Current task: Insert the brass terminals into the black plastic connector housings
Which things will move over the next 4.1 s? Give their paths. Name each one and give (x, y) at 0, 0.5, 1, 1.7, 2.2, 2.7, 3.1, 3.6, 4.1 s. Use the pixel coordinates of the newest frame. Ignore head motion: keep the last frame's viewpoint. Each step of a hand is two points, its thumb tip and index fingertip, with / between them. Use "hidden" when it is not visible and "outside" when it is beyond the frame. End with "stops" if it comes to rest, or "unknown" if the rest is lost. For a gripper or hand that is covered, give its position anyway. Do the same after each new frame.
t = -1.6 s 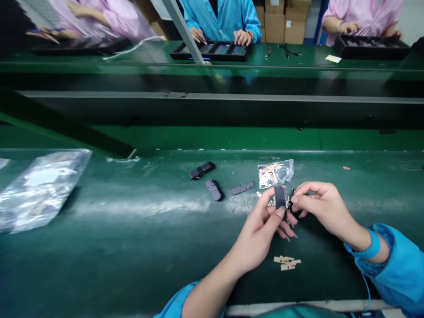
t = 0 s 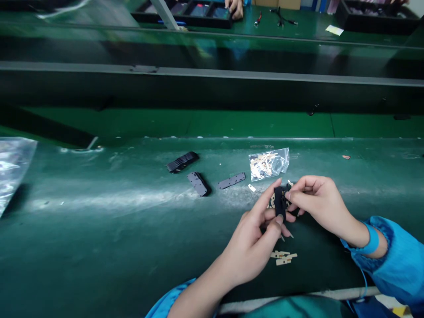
right hand: (284, 198)/(290, 199) (283, 197)/(291, 199) (284, 196)/(292, 200) (287, 199)/(290, 199) (286, 200)/(289, 199) (284, 204)/(288, 195) (281, 209)/(288, 196) (281, 200)/(288, 199) (279, 209)/(292, 213)

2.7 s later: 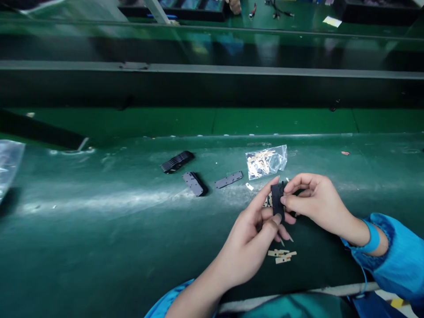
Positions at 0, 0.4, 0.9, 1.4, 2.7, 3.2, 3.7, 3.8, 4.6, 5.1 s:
black plastic connector housing: (278, 201) (276, 200) (284, 209) hidden hidden hidden (275, 216) (289, 160) (330, 116) (330, 116)
left hand: (279, 214)/(274, 179) (279, 213)/(274, 178) (281, 219)/(281, 180) (280, 207)/(283, 180) (281, 221)/(296, 220) (280, 221)/(292, 224) (280, 206)/(276, 182) (273, 199)/(264, 170) (285, 264)/(281, 255) (281, 247)/(278, 257)
right hand: (282, 202)/(286, 194) (279, 207)/(286, 194) (279, 199)/(286, 198) (276, 209)/(290, 212) (293, 196)/(300, 201) (284, 205)/(287, 194) (286, 191)/(296, 194) (296, 155)/(302, 165) (295, 258)/(297, 257) (294, 249)/(297, 252)

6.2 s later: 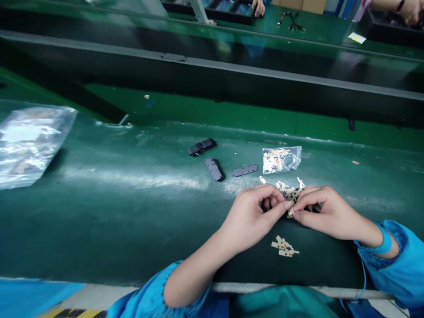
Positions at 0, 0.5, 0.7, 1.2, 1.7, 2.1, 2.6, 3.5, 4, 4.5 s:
small brass terminal: (291, 211) (291, 205) (292, 205) (293, 205) (291, 207) (290, 205) (291, 209) (292, 202) (292, 195) (291, 200)
left hand: (289, 203)/(288, 210) (286, 208)/(290, 209) (286, 208)/(291, 209) (280, 205)/(283, 208) (290, 211)/(291, 218) (285, 209)/(291, 213) (286, 213)/(291, 221) (287, 201)/(284, 241) (289, 197)/(291, 211) (291, 198)/(283, 205)
right hand: (294, 215)/(289, 222) (296, 207)/(293, 214) (296, 207)/(293, 214) (301, 208)/(298, 215) (300, 211)/(298, 218) (298, 204)/(297, 208) (296, 212)/(294, 219) (292, 202)/(293, 198) (294, 196)/(298, 196) (288, 207)/(292, 207)

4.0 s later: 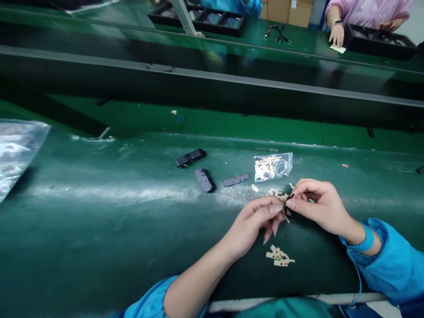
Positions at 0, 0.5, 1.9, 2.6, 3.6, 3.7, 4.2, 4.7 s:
black plastic connector housing: (236, 179) (236, 179) (236, 181) (277, 193) (284, 198) stops
small brass terminal: (284, 203) (283, 208) (286, 198) (288, 193) stops
left hand: (281, 205)/(284, 219) (283, 207)/(276, 214) (235, 181)/(231, 181) (282, 202)/(278, 187) (286, 209)/(283, 182) stops
right hand: (285, 204)/(290, 204) (280, 215)/(285, 215) (285, 200)/(286, 202) (288, 193)/(289, 196) stops

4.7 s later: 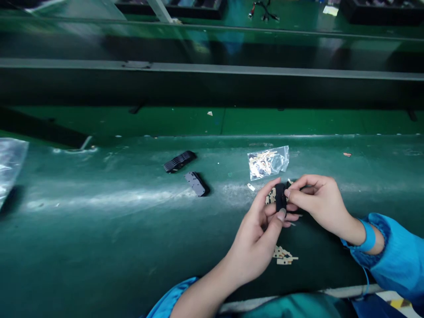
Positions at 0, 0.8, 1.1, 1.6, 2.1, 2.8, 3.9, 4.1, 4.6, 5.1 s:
black plastic connector housing: (280, 198) (281, 198) (281, 197) (281, 198) (280, 197) (284, 201) (281, 204) (281, 205) (281, 208) (283, 216)
left hand: (283, 209)/(277, 180) (284, 210)/(279, 181) (285, 209)/(280, 180) (284, 209)/(279, 181) (284, 209)/(279, 180) (285, 214)/(285, 181) (275, 209)/(287, 184) (276, 211)/(287, 185) (277, 213)/(287, 186) (277, 219)/(292, 209)
right hand: (285, 194)/(289, 195) (285, 194)/(289, 196) (284, 193)/(289, 196) (283, 200)/(289, 195) (283, 204)/(288, 194) (280, 195)/(290, 197) (282, 210)/(293, 201) (285, 206)/(293, 202) (286, 203)/(296, 206) (291, 204)/(298, 200)

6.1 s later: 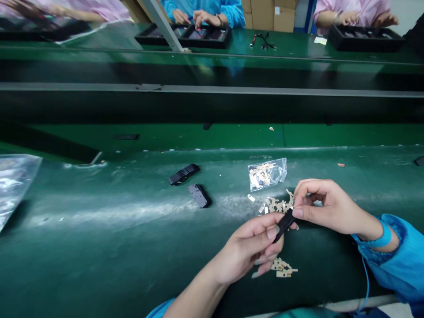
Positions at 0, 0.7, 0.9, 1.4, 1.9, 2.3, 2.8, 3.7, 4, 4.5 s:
black plastic connector housing: (284, 225) (278, 217) (276, 215) (279, 221) (273, 224) (299, 138) (302, 147) stops
left hand: (281, 231)/(294, 232) (276, 221)/(286, 206) (275, 219)/(282, 203) (280, 214)/(280, 202) (278, 208)/(277, 198) (252, 206)/(257, 204) (272, 254)/(271, 258) (278, 247)/(278, 249) (278, 249)/(278, 246) (274, 237)/(274, 243)
right hand: (288, 218)/(297, 214) (280, 218)/(302, 225) (282, 221)/(291, 223) (284, 221)/(273, 208) (282, 215)/(272, 206) (306, 142)/(311, 136) (287, 252)/(288, 248) (291, 241)/(290, 242) (293, 245)/(297, 247) (294, 247)/(297, 253)

